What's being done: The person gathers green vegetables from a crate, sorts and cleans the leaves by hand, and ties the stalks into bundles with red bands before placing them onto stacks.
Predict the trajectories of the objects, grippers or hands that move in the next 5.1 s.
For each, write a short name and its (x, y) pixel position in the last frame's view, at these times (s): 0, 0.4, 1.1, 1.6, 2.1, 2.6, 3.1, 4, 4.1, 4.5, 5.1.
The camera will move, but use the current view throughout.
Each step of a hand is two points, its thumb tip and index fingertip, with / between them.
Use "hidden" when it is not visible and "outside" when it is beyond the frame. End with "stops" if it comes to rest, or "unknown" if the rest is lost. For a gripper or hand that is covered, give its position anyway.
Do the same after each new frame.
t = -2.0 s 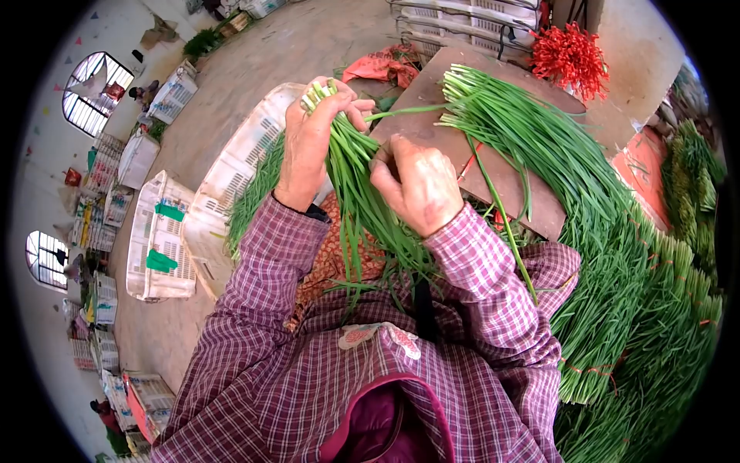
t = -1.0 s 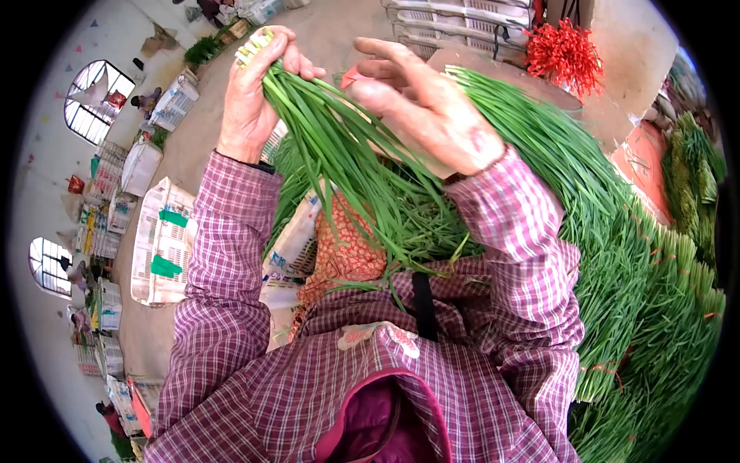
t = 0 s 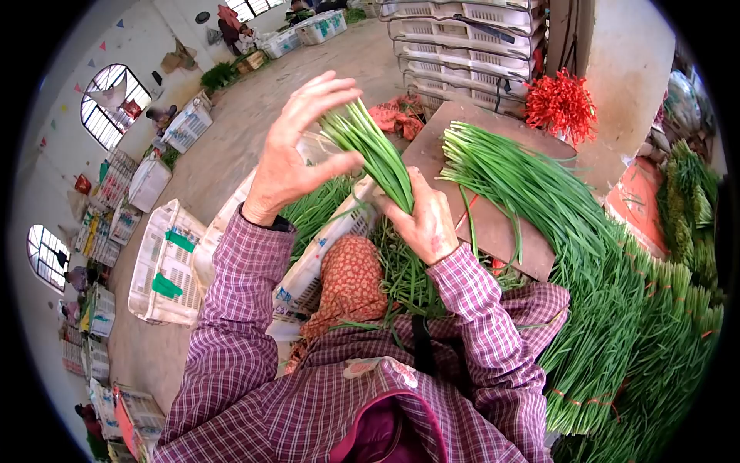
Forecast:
small handful of green chives: (387, 168) (394, 172) (400, 172) (458, 176) (405, 203) (306, 144) (323, 156) (311, 174) (308, 188) (310, 172) (383, 163)
single green chive leaf: hidden hidden hidden hidden hidden hidden hidden (424, 126) (450, 107) hidden hidden
long yellowish chive stalk: (471, 223) (471, 223) (471, 223) (471, 223) (471, 223) (471, 223) (471, 223) (471, 223) (471, 223) (481, 269) (516, 280)
left hand: (362, 159)/(357, 100) (336, 124)/(327, 96) (345, 142)/(345, 136) (260, 151)/(266, 147) (395, 131)/(431, 128) (223, 67)/(230, 70) (273, 68)/(275, 74) (320, 99)/(321, 100) (288, 95)/(290, 96) (221, 88)/(228, 96) (331, 85)/(339, 103)
right hand: (383, 201)/(400, 167) (392, 203)/(410, 171) (405, 203)/(418, 171) (441, 190)/(443, 183) (409, 202)/(371, 217) (452, 247)/(456, 237) (386, 209)/(388, 205) (473, 139)/(478, 138) (494, 143)/(500, 141) (461, 194)/(460, 191) (369, 200)/(404, 126)

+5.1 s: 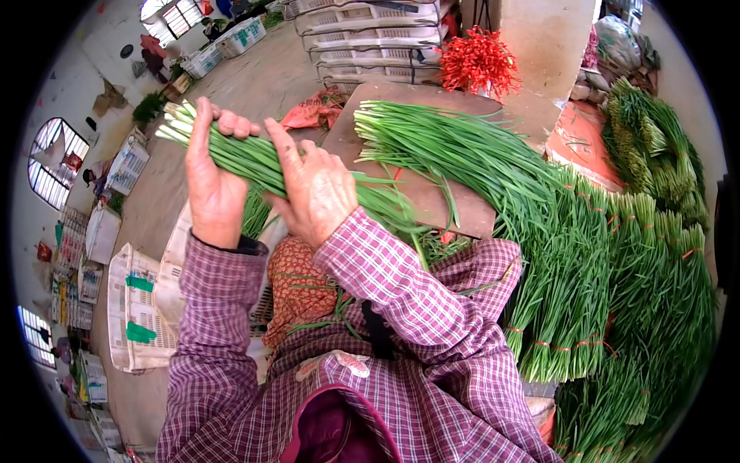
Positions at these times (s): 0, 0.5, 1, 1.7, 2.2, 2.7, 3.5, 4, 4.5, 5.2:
small handful of green chives: (264, 162) (458, 125) hidden hidden hidden hidden hidden hidden hidden hidden
large bundle of green chives: (457, 145) (457, 145) (439, 132) (446, 140) (446, 141) (449, 142) (453, 144) (464, 156) (459, 153) (438, 174)
red tie band: (397, 176) (397, 176) (397, 176) (397, 176) (397, 176) (397, 164) (397, 147) (396, 148) (394, 157) (385, 194)
left hand: (199, 104)/(210, 118) (258, 100)/(265, 106) (385, 175)/(395, 106) (387, 162)/(411, 100) (391, 163)/(413, 108) (392, 157)/(411, 109) (411, 91)/(411, 93) (420, 123)/(409, 118) (418, 120)/(413, 117) (386, 156)/(382, 157)
right hand: (264, 200)/(276, 120) (471, 122)/(451, 101) (418, 146)/(403, 131) (421, 165)/(414, 117) (402, 171)/(393, 155) (384, 157)/(383, 149) (402, 129)/(404, 125) (402, 129)/(404, 123) (398, 133)/(403, 129) (384, 172)/(393, 171)

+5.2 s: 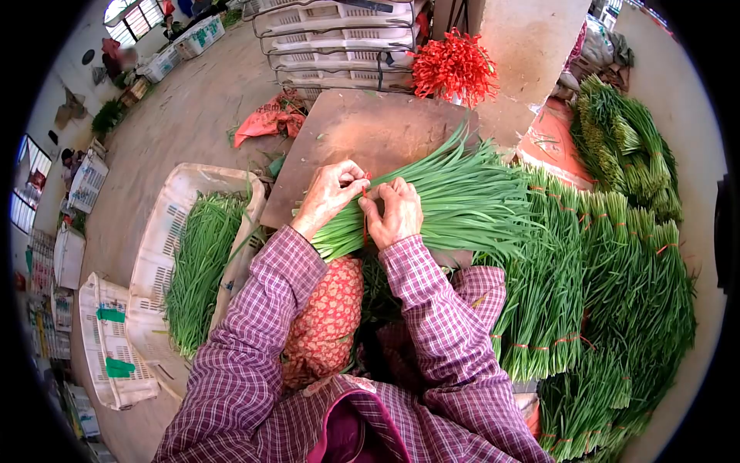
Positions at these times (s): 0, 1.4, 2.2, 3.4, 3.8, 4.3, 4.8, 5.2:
large bundle of green chives: (422, 203) (427, 206) (416, 208) (430, 196) (426, 203) (431, 200) (437, 192) (439, 195)
red tie band: (365, 226) (366, 236) (366, 209) hidden (363, 204) (377, 197) (383, 188) (385, 184)
left hand: (365, 183)/(360, 183) (361, 224)/(363, 197) (365, 226)/(363, 196) (362, 229)/(362, 188) (362, 231)/(360, 181) (373, 202)/(371, 192) stops
right hand: (364, 202)/(374, 201) (363, 204)/(377, 205) (364, 202)/(374, 199) (359, 189)/(360, 193) (364, 211)/(366, 222) (370, 171)/(375, 177) (393, 157)/(394, 160) (382, 187)/(385, 182)

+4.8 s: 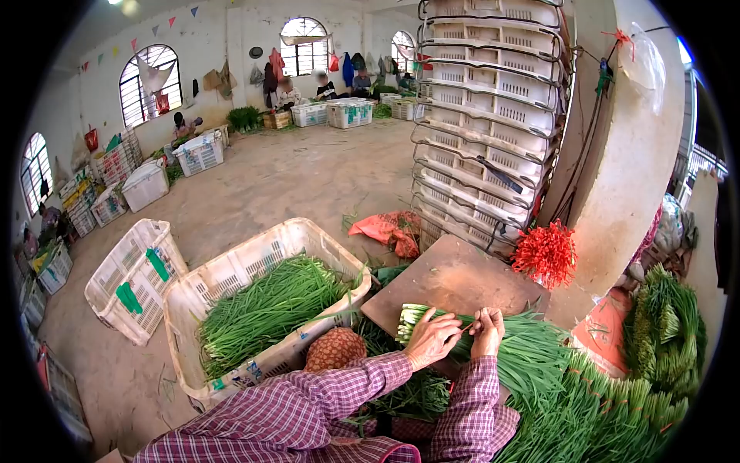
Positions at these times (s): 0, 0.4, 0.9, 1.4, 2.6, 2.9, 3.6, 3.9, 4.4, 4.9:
large bundle of green chives: (503, 344) (504, 346) (500, 345) (426, 328) (488, 256) (492, 268) (502, 335) (507, 331) (506, 338) (505, 340)
red tie band: (467, 328) (470, 326) (471, 330) (421, 329) (471, 302) (459, 314) (471, 320) (477, 312) (467, 316) (478, 284)
left hand: (458, 335)/(456, 330) (456, 333)/(457, 328) (404, 318)/(404, 303) (417, 304)/(453, 327) (484, 293)/(481, 268) (475, 299)/(469, 263) (438, 342)/(450, 300) (446, 343)/(462, 294) (444, 347)/(457, 311) (454, 341)/(462, 312)
right hand: (484, 309)/(484, 311) (469, 327)/(471, 324) (485, 320)/(479, 322) (452, 342)/(441, 348) (506, 291)/(500, 291) (491, 312)/(486, 312) (470, 320)/(469, 322) (478, 305)/(476, 308) (481, 289)/(478, 295) (478, 284)/(474, 284)

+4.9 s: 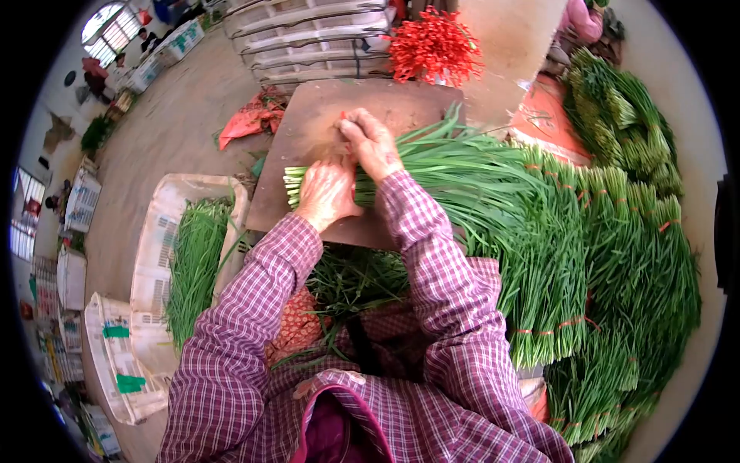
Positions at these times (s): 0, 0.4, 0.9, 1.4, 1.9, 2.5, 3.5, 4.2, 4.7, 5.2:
large bundle of green chives: (422, 174) (430, 172) (419, 177) (410, 171) (418, 174) (360, 176) (314, 181) (299, 160) (279, 154) (271, 140)
red tie band: (345, 122) (335, 139) (351, 195) (369, 211) (372, 209) (303, 238) (281, 255) (243, 246) (236, 254) (225, 254)
left hand: (359, 204)/(348, 165) (361, 195)/(344, 178) (360, 201)/(348, 171) (359, 211)/(349, 174) (362, 206)/(363, 164) (290, 204)/(271, 159) (264, 216)/(232, 174) (231, 216)/(193, 182) (223, 226)/(190, 195) (229, 233)/(197, 203)
right hand: (343, 122)/(339, 125) (335, 140)/(338, 145) (337, 225)/(336, 217) (422, 197)/(437, 198) (436, 207)/(427, 201) (471, 159)/(474, 154) (392, 160)/(416, 135) (466, 233)/(451, 241) (364, 195)/(369, 169) (347, 227)/(350, 207)

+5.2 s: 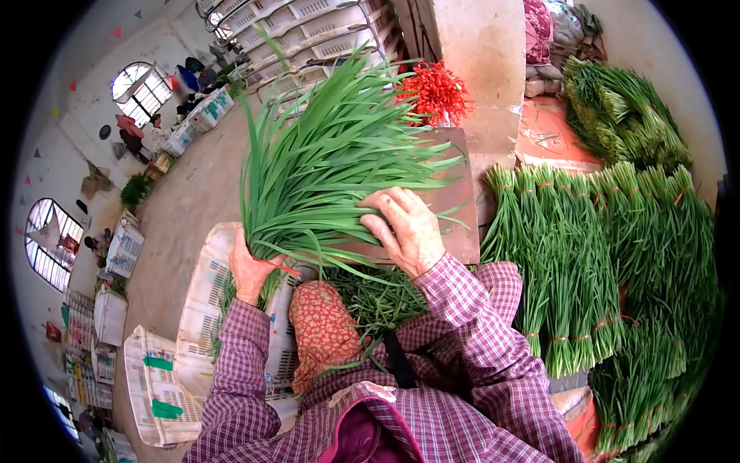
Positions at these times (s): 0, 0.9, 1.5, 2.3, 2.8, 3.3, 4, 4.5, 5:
large bundle of green chives: (312, 179) (312, 190) (317, 187) (321, 187) (324, 186) (282, 189) (322, 216) (337, 216) (349, 219)
red tie band: (277, 266) (285, 274) (292, 275) (293, 277) (296, 280) (258, 260) (325, 297) (353, 306) (366, 307)
left hand: (281, 250)/(257, 226) (276, 251)/(251, 224) (277, 250)/(252, 228) (283, 255)/(256, 232) (286, 256)/(258, 232) (282, 258)/(269, 231) (325, 289)/(346, 266) (325, 253)/(326, 237) (335, 258)/(331, 241)
right hand: (367, 220)/(368, 207) (454, 182)/(460, 171) (386, 227)/(400, 199) (395, 207)/(394, 192) (375, 208)/(378, 199) (460, 178)/(447, 184) (340, 257)/(356, 217) (354, 254)/(372, 226) (369, 255)/(382, 225)

